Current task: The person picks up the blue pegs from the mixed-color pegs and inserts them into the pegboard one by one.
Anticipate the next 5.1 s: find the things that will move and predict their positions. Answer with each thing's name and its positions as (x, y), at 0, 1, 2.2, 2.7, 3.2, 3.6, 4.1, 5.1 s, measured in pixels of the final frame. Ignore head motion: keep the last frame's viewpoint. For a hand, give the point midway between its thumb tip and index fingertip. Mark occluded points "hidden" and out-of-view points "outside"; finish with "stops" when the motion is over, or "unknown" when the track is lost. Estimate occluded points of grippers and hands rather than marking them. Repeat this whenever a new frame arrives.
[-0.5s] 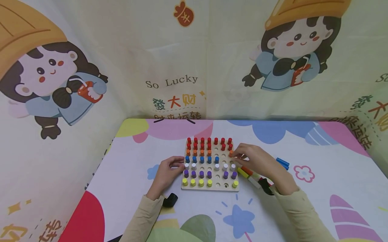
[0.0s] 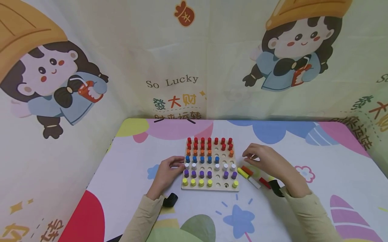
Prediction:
blue peg: hidden hidden (279, 162) (279, 162) (279, 164) (278, 165) (277, 163) (272, 159)
right hand: (246, 163) (262, 163) (281, 168) (283, 169) (282, 170) (279, 170) (277, 169) (270, 164)

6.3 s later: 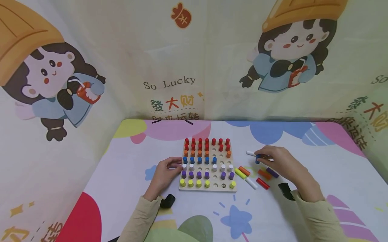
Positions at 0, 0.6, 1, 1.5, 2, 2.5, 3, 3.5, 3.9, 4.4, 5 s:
blue peg: (258, 159) (249, 157) (245, 157) (240, 157) (235, 157) (230, 157) (226, 158) (223, 159) stops
right hand: (258, 162) (250, 160) (246, 161) (241, 160) (235, 160) (230, 161) (225, 161) (223, 162) (222, 163) (222, 165) (224, 163)

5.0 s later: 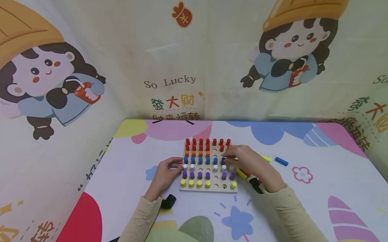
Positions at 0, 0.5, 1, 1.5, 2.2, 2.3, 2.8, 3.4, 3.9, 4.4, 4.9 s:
blue peg: (281, 161) (281, 161) (281, 161) (281, 161) (281, 161) (281, 161) (280, 159) (280, 158) (279, 158) (276, 157) (271, 154)
right hand: (225, 163) (235, 163) (247, 162) (257, 162) (268, 162) (269, 162) (274, 162) (278, 163) (278, 163) (273, 162) (268, 160)

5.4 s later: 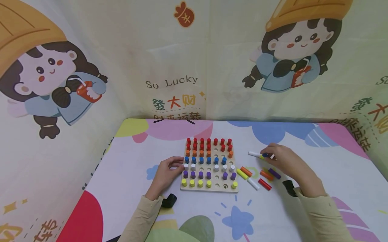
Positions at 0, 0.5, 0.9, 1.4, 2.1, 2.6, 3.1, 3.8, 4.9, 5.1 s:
blue peg: (266, 155) (259, 155) (253, 155) (249, 156) (241, 157) (237, 157) (234, 156) (232, 159) stops
right hand: (264, 160) (257, 161) (251, 161) (247, 163) (240, 163) (235, 162) (232, 162) (231, 164) stops

